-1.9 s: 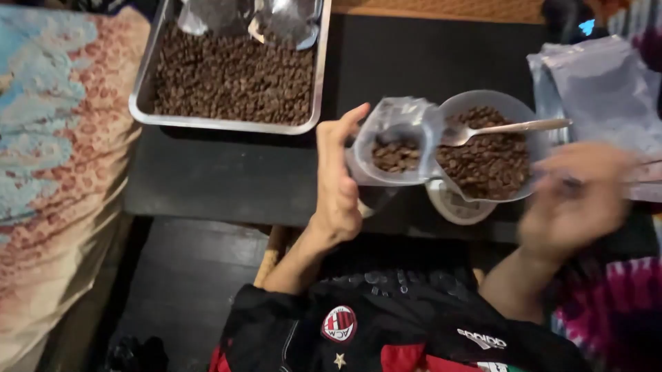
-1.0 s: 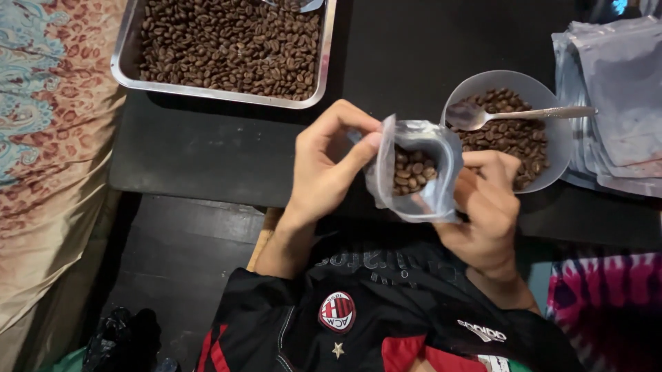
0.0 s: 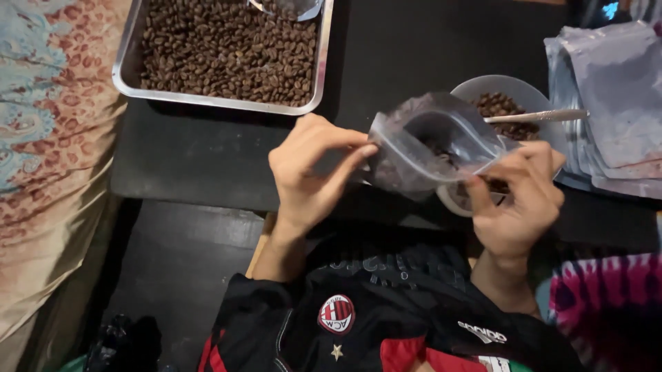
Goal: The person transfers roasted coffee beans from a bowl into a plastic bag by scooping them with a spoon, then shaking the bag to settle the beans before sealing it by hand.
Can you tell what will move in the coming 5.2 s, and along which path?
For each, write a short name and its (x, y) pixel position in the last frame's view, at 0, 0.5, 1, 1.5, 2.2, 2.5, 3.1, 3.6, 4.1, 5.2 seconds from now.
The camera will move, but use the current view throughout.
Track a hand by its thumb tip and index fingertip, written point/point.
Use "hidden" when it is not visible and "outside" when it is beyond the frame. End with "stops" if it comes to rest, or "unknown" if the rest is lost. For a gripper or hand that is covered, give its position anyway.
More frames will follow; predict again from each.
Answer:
clear zip pouch partly filled with coffee beans: (432, 147) (430, 155) (417, 166) (418, 169) (447, 138) (404, 135) (382, 128) (386, 126) stops
metal spoon: (519, 118) (519, 118) (519, 118) (519, 118) (519, 118) (519, 118) (519, 118) (525, 121) (550, 118) (552, 119)
left hand: (374, 151)/(366, 141) (381, 155)/(376, 147) (368, 162)/(366, 155) (361, 164)/(360, 156) (388, 200)/(385, 116) (396, 190)/(370, 89) (360, 174)/(374, 88) (385, 173)/(377, 94) (378, 163)/(380, 94) (383, 163)/(378, 89)
right hand: (454, 170)/(474, 170) (436, 173)/(449, 162) (459, 175)/(476, 166) (470, 178)/(487, 166) (479, 169)/(504, 157) (421, 196)/(440, 179) (563, 104)/(581, 98) (561, 122)/(590, 113) (589, 122)/(576, 118) (591, 118)/(571, 119)

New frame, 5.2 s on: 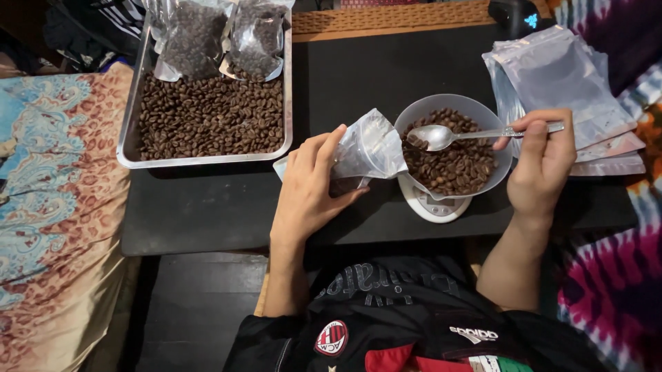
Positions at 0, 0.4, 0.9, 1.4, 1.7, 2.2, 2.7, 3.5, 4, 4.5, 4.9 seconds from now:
metal spoon: (484, 133) (485, 132) (485, 134) (488, 136) (468, 139) (473, 131) (472, 130) (472, 132) (463, 144) (499, 137) (476, 136)
right hand: (536, 122)/(522, 125) (532, 118)/(522, 124) (536, 118)/(525, 124) (555, 126)/(536, 126) (524, 140)/(508, 135) (514, 122)/(506, 126) (515, 122)/(507, 124) (518, 123)/(505, 126) (513, 142)/(496, 136) (558, 124)/(540, 129) (523, 125)/(509, 127)

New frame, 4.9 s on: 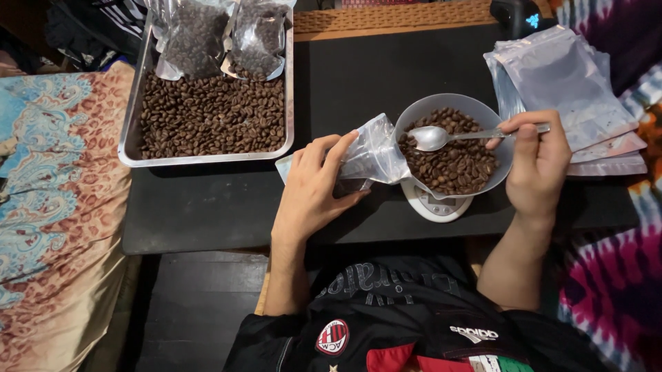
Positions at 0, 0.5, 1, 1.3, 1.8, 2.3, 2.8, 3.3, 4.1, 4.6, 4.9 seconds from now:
right hand: (525, 125)/(510, 127) (542, 123)/(523, 125) (544, 122)/(526, 125) (543, 123)/(525, 126) (547, 125)/(527, 127) (519, 142)/(501, 136) (518, 122)/(508, 125) (535, 121)/(517, 123) (526, 120)/(511, 122) (535, 119)/(516, 122) (537, 118)/(518, 122)

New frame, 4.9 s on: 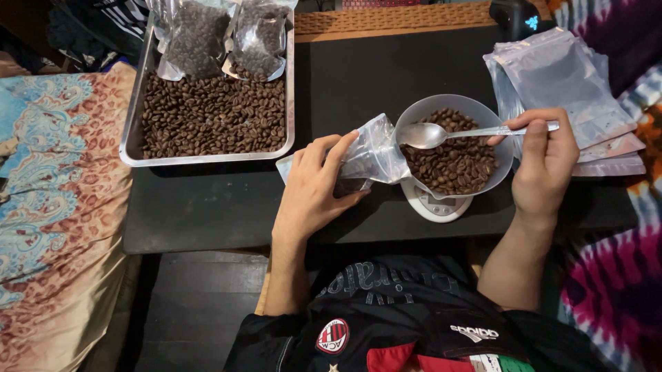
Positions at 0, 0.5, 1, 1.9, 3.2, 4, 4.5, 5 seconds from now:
right hand: (536, 120)/(517, 124) (520, 122)/(510, 126) (518, 119)/(507, 124) (517, 120)/(506, 124) (518, 141)/(501, 136) (519, 123)/(507, 125) stops

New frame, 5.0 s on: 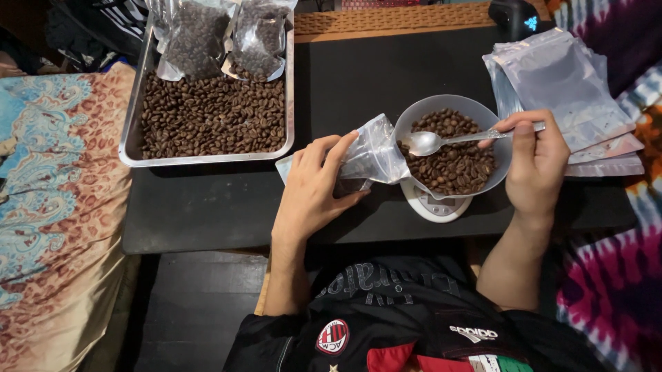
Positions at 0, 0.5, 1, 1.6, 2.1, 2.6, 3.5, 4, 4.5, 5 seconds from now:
right hand: (521, 122)/(506, 125) (524, 121)/(508, 125) (527, 120)/(511, 123) (526, 137)/(507, 131) (520, 119)/(505, 124) (521, 120)/(507, 125) (514, 145)/(495, 136) (520, 124)/(504, 128) (518, 127)/(506, 127) (537, 123)/(516, 126)

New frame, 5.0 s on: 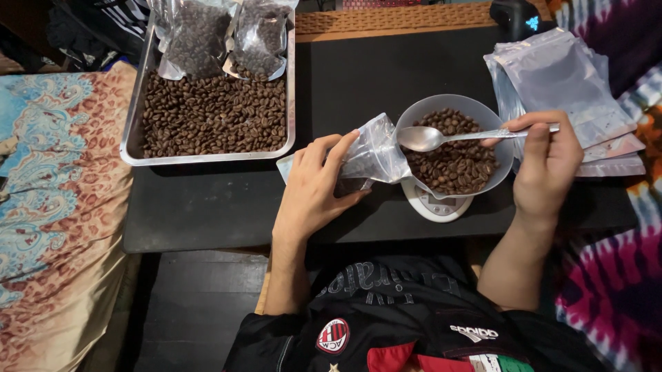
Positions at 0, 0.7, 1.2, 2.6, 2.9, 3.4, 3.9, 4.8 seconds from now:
metal spoon: (477, 135) (480, 132) (478, 126) (473, 134) (475, 139) (487, 143) (480, 139) (472, 140)
right hand: (538, 123)/(517, 126) (528, 119)/(513, 122) (528, 119)/(514, 121) (523, 122)/(509, 125) (528, 123)/(510, 127) (557, 126)/(527, 131) (538, 120)/(515, 126) (535, 138)/(509, 131)

